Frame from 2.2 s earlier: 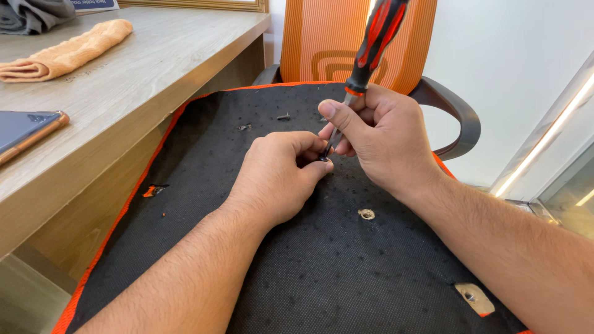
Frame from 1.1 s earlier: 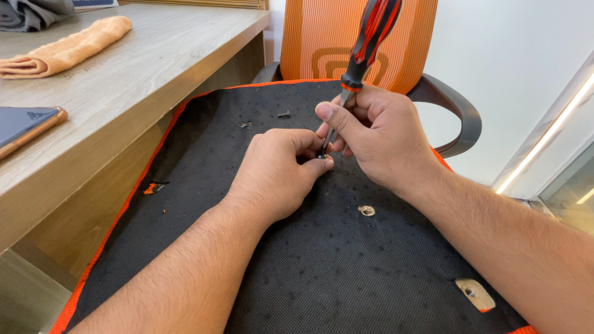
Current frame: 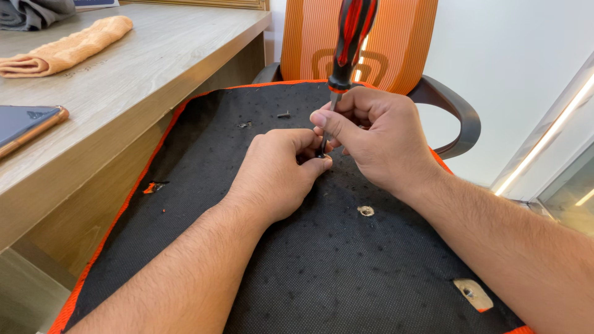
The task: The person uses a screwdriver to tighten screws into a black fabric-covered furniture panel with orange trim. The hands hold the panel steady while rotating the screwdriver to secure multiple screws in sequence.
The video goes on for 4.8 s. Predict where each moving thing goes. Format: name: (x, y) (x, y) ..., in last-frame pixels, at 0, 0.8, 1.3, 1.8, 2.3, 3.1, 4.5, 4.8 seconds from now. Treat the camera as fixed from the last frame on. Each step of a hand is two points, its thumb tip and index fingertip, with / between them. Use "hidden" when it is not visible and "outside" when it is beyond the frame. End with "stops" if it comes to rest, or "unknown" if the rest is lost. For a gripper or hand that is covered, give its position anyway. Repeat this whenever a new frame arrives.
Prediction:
red and black screwdriver: (340, 81) (346, 77) (353, 79) (343, 80) (353, 78) (356, 76) (351, 77) (358, 79)
right hand: (320, 116)/(323, 124) (326, 108)/(331, 123) (330, 102)/(326, 118) (325, 107)/(324, 117) (330, 103)/(322, 115) (333, 108)/(324, 107) (328, 102)/(328, 114) (332, 103)/(329, 107)

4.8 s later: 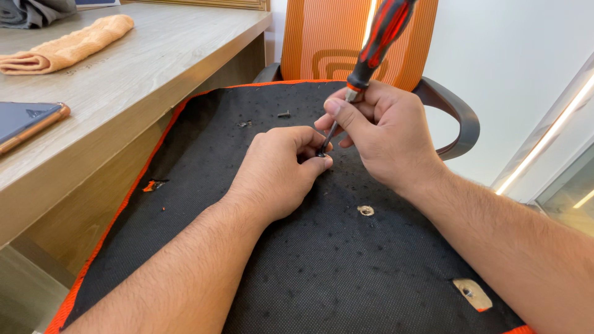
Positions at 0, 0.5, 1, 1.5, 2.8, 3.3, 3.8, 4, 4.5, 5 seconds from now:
red and black screwdriver: (359, 80) (350, 77) (361, 76) (369, 69) (352, 76) (346, 75) (354, 77) (352, 77) stops
right hand: (333, 103)/(329, 107) (327, 107)/(331, 111) (344, 95)/(348, 65) (358, 75)/(351, 67) (346, 90)/(333, 69) (332, 95)/(331, 104) (335, 92)/(325, 102) (331, 96)/(325, 115) (322, 112)/(318, 123) (320, 107)/(316, 124)

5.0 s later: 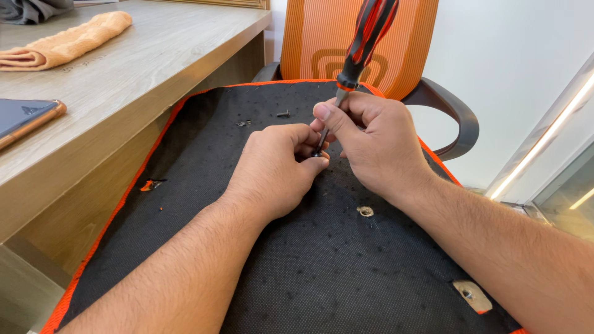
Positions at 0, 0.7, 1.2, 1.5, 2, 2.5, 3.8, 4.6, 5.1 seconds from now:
red and black screwdriver: (348, 80) (349, 79) (347, 79) (348, 77) (353, 80) (344, 82) (346, 81) (431, 86) (462, 72)
small black screw: (316, 155) (321, 156) (319, 154) (320, 155) (317, 153) (317, 155) (319, 155) (273, 128) (265, 133)
left hand: (326, 162)/(320, 148) (329, 163)/(322, 149) (327, 161)/(323, 147) (326, 162)/(323, 151) (327, 160)/(321, 149) (326, 161)/(323, 148) (327, 161)/(324, 149) (278, 137)/(281, 124) (267, 145)/(271, 133)
right hand: (320, 107)/(316, 124) (324, 108)/(323, 131) (321, 114)/(325, 134) (322, 110)/(314, 117) (323, 108)/(318, 129) (321, 108)/(317, 131) (321, 111)/(325, 128) (434, 56)/(419, 77) (465, 48)/(457, 61)

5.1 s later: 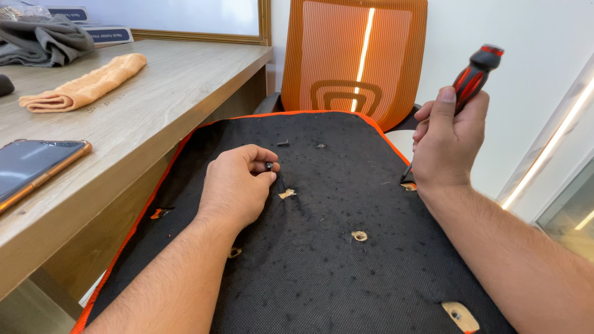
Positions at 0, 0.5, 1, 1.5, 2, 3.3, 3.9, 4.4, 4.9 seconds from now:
red and black screwdriver: (448, 109) (447, 110) (466, 110) (491, 103) (486, 106) (456, 106) (449, 108) (460, 107) (465, 108)
small black screw: (269, 166) (324, 170) (414, 166) (432, 170) (423, 173) stops
left hand: (271, 177)/(275, 165) (328, 176)/(328, 164) (419, 172)/(419, 161) (438, 177)/(430, 169) (430, 184)/(418, 174) (432, 185)/(425, 175) (428, 182)/(420, 174) (429, 184)/(423, 174) (432, 179)/(430, 165)
right hand: (448, 88)/(443, 99) (444, 87)/(432, 100) (457, 110)/(443, 126) (479, 100)/(468, 106) (471, 106)/(458, 110) (437, 123)/(429, 132) (431, 131)/(421, 142) (437, 130)/(425, 140) (440, 131)/(429, 138)

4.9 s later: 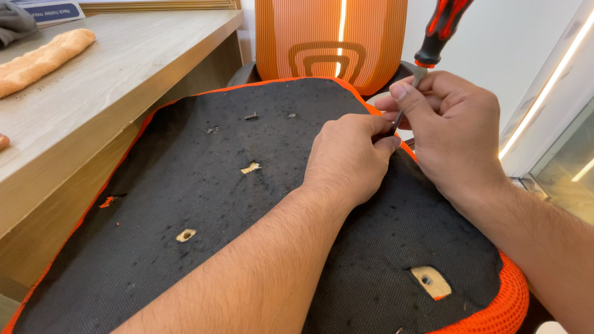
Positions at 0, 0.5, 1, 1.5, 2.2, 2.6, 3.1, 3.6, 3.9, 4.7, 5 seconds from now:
left hand: (398, 140)/(397, 125) (394, 140)/(393, 130) (391, 148)/(391, 133) (393, 138)/(389, 130) (394, 138)/(392, 130) (394, 136)/(389, 128) (396, 137)/(393, 126) (397, 138)/(392, 133) stops

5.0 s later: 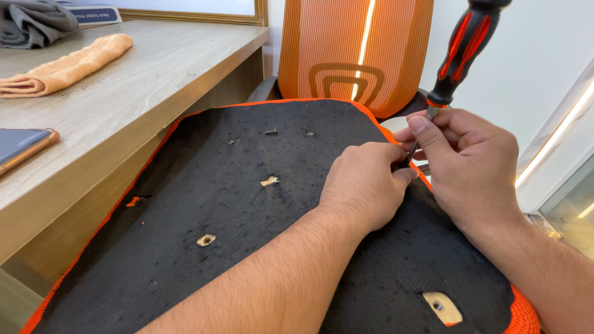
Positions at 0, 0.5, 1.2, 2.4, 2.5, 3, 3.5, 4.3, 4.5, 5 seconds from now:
red and black screwdriver: (440, 96) (434, 98) (451, 97) (470, 100) (467, 98) (464, 100) (464, 102) (464, 104) (474, 106) (472, 102)
left hand: (411, 174)/(407, 163) (409, 171)/(407, 159) (408, 171)/(409, 158) (417, 195)/(408, 162) (413, 191)/(409, 163) (421, 201)/(414, 186) (420, 205)/(413, 186) (417, 203)/(411, 182) (417, 201)/(412, 182) (416, 204)/(409, 188)
right hand: (419, 119)/(407, 128) (413, 121)/(408, 128) (422, 123)/(412, 121) (438, 126)/(425, 126) (437, 127)/(424, 128) (433, 127)/(422, 130) (431, 126)/(419, 129) (431, 128)/(420, 132) (438, 125)/(425, 128) (436, 127)/(424, 129)

